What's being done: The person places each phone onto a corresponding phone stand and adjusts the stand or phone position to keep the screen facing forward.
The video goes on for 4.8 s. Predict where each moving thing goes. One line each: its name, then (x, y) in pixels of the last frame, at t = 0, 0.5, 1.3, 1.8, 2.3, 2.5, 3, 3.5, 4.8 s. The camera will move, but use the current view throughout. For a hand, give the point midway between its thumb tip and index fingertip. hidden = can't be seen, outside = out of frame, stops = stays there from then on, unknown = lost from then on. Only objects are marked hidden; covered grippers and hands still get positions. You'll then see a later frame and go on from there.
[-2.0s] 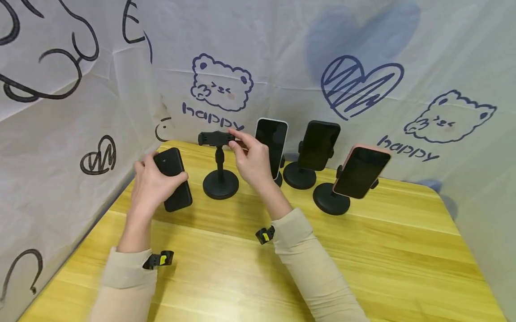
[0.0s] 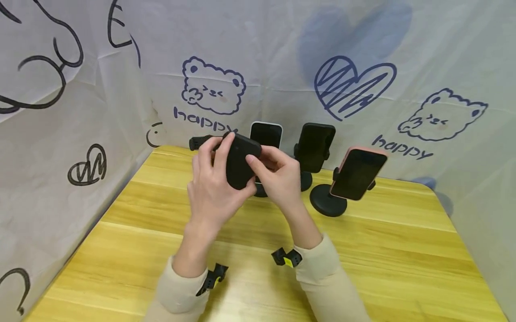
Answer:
black smartphone in black case: (241, 161) (269, 159) (272, 158) (271, 159) (269, 170) (272, 171) (277, 178) (274, 177) (262, 158)
left hand: (243, 157) (265, 167) (267, 172) (259, 172) (258, 176) (260, 178) (262, 181) (258, 176) (238, 159)
right hand: (248, 154) (280, 155) (293, 156) (302, 151) (292, 157) (288, 164) (287, 169) (281, 166) (262, 160)

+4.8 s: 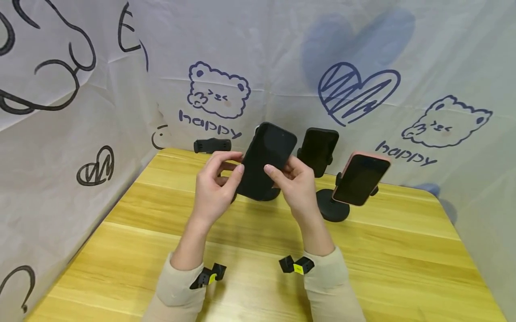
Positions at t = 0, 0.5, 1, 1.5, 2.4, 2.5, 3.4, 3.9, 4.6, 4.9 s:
black smartphone in black case: (265, 161) (259, 138) (238, 113) (223, 104) (221, 116) (220, 116) (223, 118) (222, 117) (220, 120) (216, 122)
left hand: (242, 162) (195, 145) (198, 144) (200, 145) (199, 147) stops
right hand: (265, 163) (260, 143) (240, 119) (226, 110) (223, 121) (224, 122) (228, 130) (228, 130) (230, 134) (227, 135)

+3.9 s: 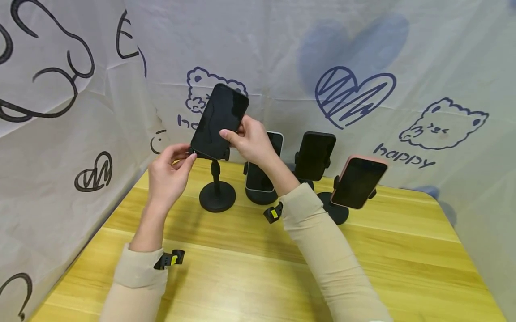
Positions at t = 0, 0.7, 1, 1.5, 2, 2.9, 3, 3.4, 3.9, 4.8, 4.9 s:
black smartphone in black case: (219, 122) (217, 125) (213, 127) (211, 124) (211, 124) (211, 128) (211, 129) (212, 130) (213, 133) (215, 141) (215, 143)
right hand: (226, 134) (228, 138) (225, 139) (222, 113) (224, 105) (223, 111) (224, 111) (225, 112) (226, 117) (228, 125) (228, 126)

